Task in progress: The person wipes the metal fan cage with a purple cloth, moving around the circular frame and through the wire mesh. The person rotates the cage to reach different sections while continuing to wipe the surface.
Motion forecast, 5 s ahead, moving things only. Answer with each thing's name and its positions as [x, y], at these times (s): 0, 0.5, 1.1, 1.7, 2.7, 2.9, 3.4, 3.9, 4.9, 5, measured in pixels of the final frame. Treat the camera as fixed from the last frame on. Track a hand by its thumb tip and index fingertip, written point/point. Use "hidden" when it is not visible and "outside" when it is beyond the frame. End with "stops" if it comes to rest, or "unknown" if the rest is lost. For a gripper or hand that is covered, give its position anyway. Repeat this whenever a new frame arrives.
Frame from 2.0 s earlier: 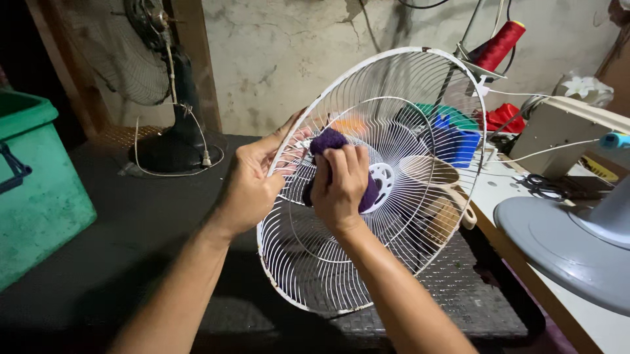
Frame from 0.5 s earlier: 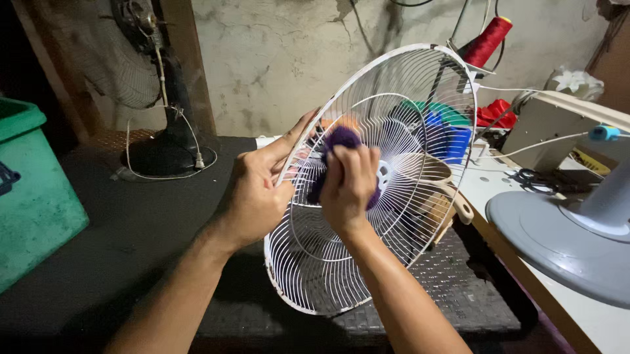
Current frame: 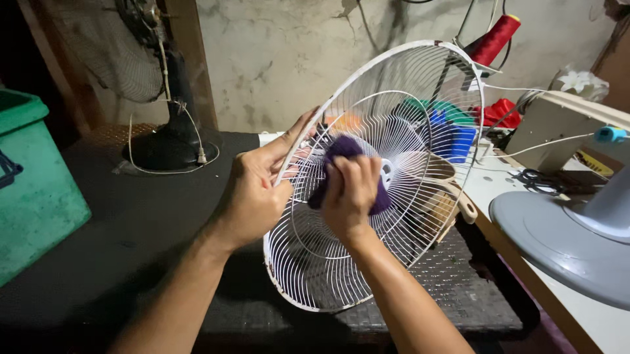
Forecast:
white wire fan cage: [377, 175] [379, 180] [372, 181] [353, 184] [367, 179] [376, 176] [373, 177] [369, 181] stops
purple cloth: [348, 172] [339, 186] [339, 204] [356, 224] [351, 203] [355, 203] [352, 213] [353, 217] [375, 179] [366, 189]
left hand: [284, 184]/[311, 113] [281, 191]/[308, 122] [278, 196]/[298, 124] [296, 192]/[276, 115] [313, 256]/[296, 156] [320, 255]/[308, 151] [314, 252]/[304, 150] [317, 248]/[307, 157] [306, 274]/[306, 218] [309, 273]/[314, 230]
right hand: [334, 165]/[337, 163] [322, 182]/[325, 180] [329, 196]/[331, 195] [358, 215]/[359, 217] [350, 194]/[352, 189] [359, 195]/[361, 196] [348, 205]/[350, 198] [351, 206]/[352, 201] [382, 161]/[387, 154] [370, 175]/[373, 167]

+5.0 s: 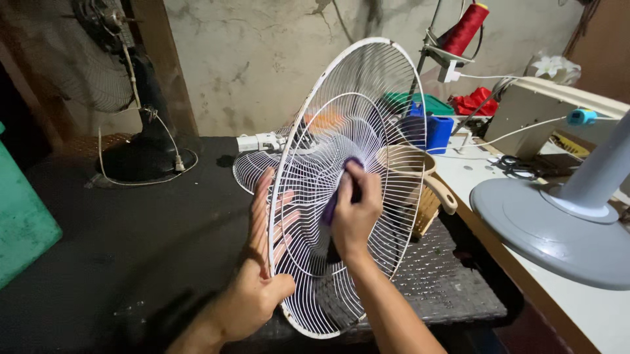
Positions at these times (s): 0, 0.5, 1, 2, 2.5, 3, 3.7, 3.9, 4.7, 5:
white wire fan cage: [349, 183] [351, 183] [351, 187] [337, 206] [336, 206] [340, 213] [305, 208] [315, 205] [342, 198] [335, 195]
purple cloth: [345, 189] [335, 206] [311, 228] [335, 231] [326, 240] [367, 230] [363, 250] [361, 254] [327, 239] [322, 247]
left hand: [289, 279]/[293, 234] [285, 280]/[288, 263] [289, 274]/[288, 204] [288, 353]/[247, 246] [294, 338]/[254, 248] [247, 310]/[205, 199] [314, 341]/[237, 282] [302, 333]/[242, 265] [307, 325]/[264, 247] [299, 320]/[271, 251]
right hand: [347, 175]/[350, 166] [338, 192]/[340, 189] [305, 218]/[310, 215] [339, 210]/[342, 214] [334, 223]/[333, 227] [382, 205]/[381, 209] [364, 223]/[369, 225] [359, 224]/[358, 226] [327, 210]/[330, 213] [318, 216]/[322, 221]

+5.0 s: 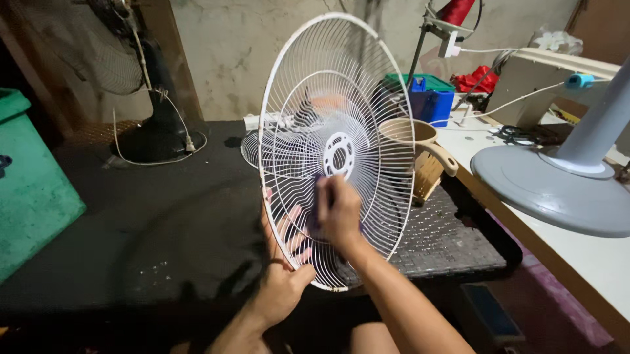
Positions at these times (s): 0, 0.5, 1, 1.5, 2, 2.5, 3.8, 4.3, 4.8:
white wire fan cage: [338, 155] [346, 153] [340, 156] [334, 158] [334, 156] [338, 155] [324, 171] [334, 155] [332, 154]
purple cloth: [327, 206] [320, 217] [307, 228] [328, 208] [333, 198] [337, 192] [338, 225] [336, 201] [339, 195]
left hand: [308, 270]/[280, 209] [309, 264]/[285, 209] [309, 271]/[286, 211] [313, 276]/[272, 219] [314, 277]/[277, 215] [315, 278]/[275, 213] [284, 252]/[242, 190] [287, 248]/[264, 187] [284, 250]/[256, 187]
right hand: [322, 177]/[327, 183] [297, 200]/[304, 202] [298, 212]/[301, 214] [322, 180]/[326, 185] [334, 168]/[337, 173] [342, 162]/[342, 165] [321, 199]/[324, 199] [331, 172]/[333, 175] [330, 166]/[333, 170]

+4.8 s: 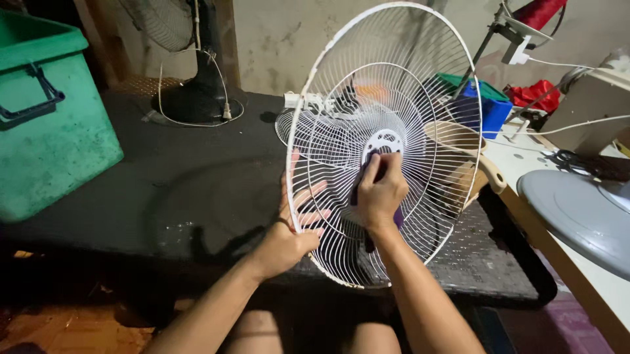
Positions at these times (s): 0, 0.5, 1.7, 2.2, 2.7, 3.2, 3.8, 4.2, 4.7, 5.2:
white wire fan cage: [384, 148] [392, 145] [392, 153] [382, 154] [393, 153] [407, 153] [414, 153] [395, 159] [366, 177] [367, 175]
purple cloth: [377, 191] [371, 195] [384, 177] [387, 165] [391, 166] [375, 194] [378, 185] [397, 191] [409, 219] [411, 224]
left hand: [315, 238]/[297, 167] [318, 237]/[312, 180] [327, 264]/[305, 188] [326, 257]/[310, 189] [331, 261]/[317, 191] [340, 253]/[317, 165] [342, 261]/[320, 167] [329, 263]/[317, 198] [303, 222]/[275, 154] [344, 255]/[307, 222]
right hand: [374, 159]/[376, 164] [370, 162]/[373, 167] [394, 142]/[396, 146] [392, 135]/[395, 138] [396, 135]/[396, 144] [380, 166]/[382, 170] [392, 160]/[392, 165] [409, 160]/[408, 165] [409, 193]/[414, 192] [414, 195]/[419, 195]

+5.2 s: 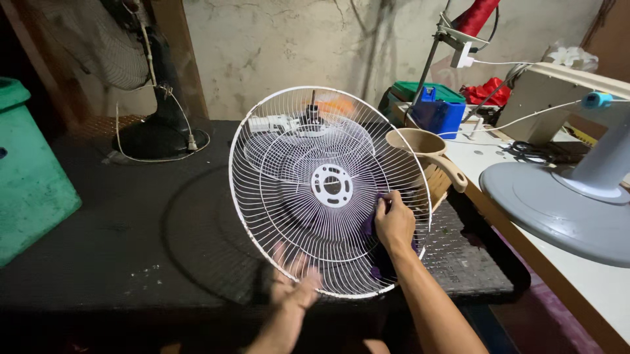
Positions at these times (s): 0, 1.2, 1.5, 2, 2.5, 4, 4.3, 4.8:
white wire fan cage: [332, 187] [350, 163] [346, 169] [345, 170] [346, 170] [341, 169] [358, 157] [350, 157]
purple cloth: [382, 228] [351, 194] [320, 228] [318, 262] [335, 215] [335, 238] [346, 223] [340, 241]
left hand: [314, 270]/[278, 241] [299, 272]/[286, 217] [295, 272]/[285, 214] [288, 270]/[277, 215] [298, 273]/[282, 220] [289, 271]/[278, 213] [299, 274]/[285, 207] [292, 270]/[278, 207]
right hand: [381, 199]/[386, 199] [350, 162]/[349, 165] [297, 211]/[299, 208] [307, 248]/[308, 242] [318, 200]/[323, 190] [323, 212]/[334, 215] [338, 204]/[338, 211] [325, 218]/[330, 222]

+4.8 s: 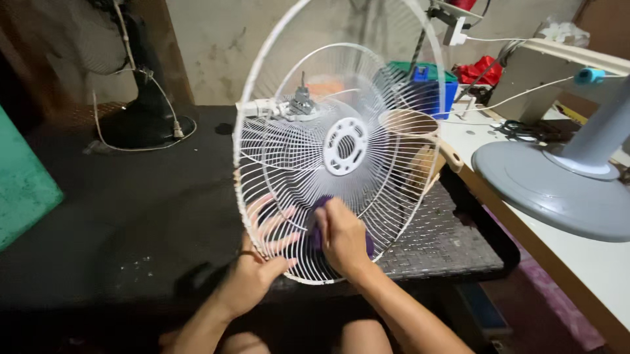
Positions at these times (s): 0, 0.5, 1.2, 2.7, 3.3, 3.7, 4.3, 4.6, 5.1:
white wire fan cage: [344, 144] [323, 157] [329, 149] [328, 145] [328, 142] [318, 147] [326, 143] [327, 138] [305, 151]
purple cloth: [335, 230] [358, 177] [366, 216] [320, 248] [313, 236] [320, 243] [316, 242] [308, 232] [316, 245]
left hand: [285, 262]/[269, 197] [284, 270]/[265, 211] [279, 257]/[264, 202] [265, 231]/[257, 189] [268, 233]/[256, 193] [270, 234]/[255, 193] [271, 230]/[259, 191] [273, 229]/[260, 188] [242, 228]/[243, 191]
right hand: [319, 208]/[324, 211] [343, 175]/[356, 159] [350, 228]/[362, 218] [319, 235]/[317, 245] [316, 230]/[312, 227] [298, 243]/[299, 243] [300, 234]/[300, 239] [284, 243]/[283, 225] [308, 231]/[311, 241]

